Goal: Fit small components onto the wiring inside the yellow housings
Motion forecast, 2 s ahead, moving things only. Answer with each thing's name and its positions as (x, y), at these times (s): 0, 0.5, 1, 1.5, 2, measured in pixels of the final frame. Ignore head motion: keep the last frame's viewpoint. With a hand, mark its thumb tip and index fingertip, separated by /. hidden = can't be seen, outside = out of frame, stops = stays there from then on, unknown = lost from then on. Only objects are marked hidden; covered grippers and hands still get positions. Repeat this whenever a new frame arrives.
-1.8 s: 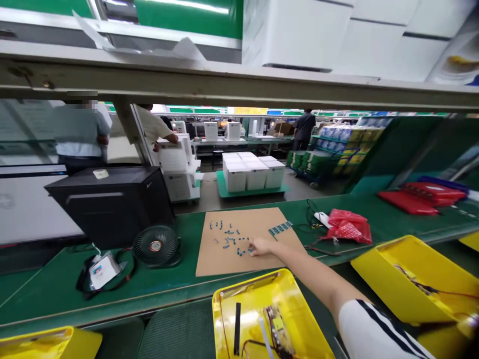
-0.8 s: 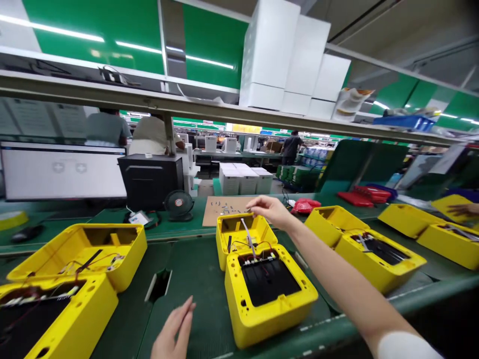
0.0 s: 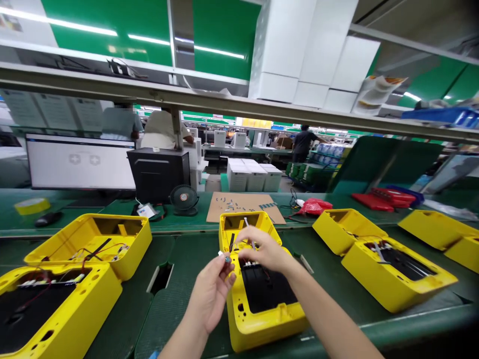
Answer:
small green circuit board: (227, 259) (227, 249) stops
grey ribbon cable: (248, 225) (250, 239) (231, 245) (230, 254) (231, 253)
right hand: (240, 252)/(237, 244) (243, 226)/(242, 232) (231, 244)/(230, 249) (233, 253)/(236, 258) (232, 254)/(236, 258)

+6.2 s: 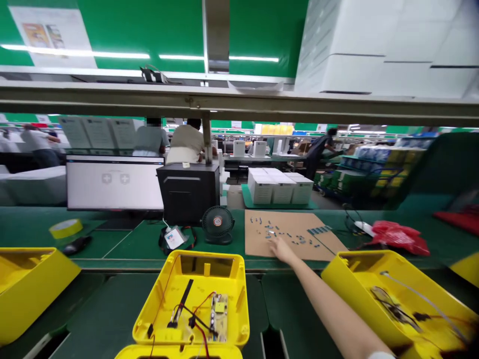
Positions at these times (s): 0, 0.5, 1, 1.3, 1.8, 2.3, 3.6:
right hand: (272, 248)/(269, 242) (271, 239)/(268, 238) (231, 271)/(231, 273) outside unknown

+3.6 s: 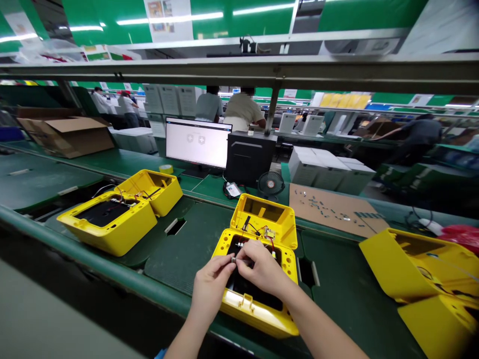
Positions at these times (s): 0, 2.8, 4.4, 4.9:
grey ribbon cable: (239, 259) (252, 255) hidden hidden
small green circuit board: hidden (270, 215) (106, 262) hidden
left hand: (233, 265)/(234, 258) (190, 258)/(190, 255) (130, 248)/(145, 261) unknown
right hand: (240, 261)/(242, 266) (277, 214)/(271, 216) (134, 182)/(138, 190) (86, 190)/(95, 191)

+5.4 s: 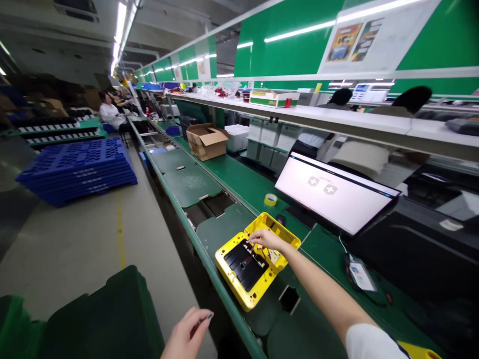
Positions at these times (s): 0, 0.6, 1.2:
grey ribbon cable: (251, 245) (250, 227) (248, 226)
right hand: (251, 242)/(249, 242) (249, 227)/(248, 230) (248, 227)/(247, 229)

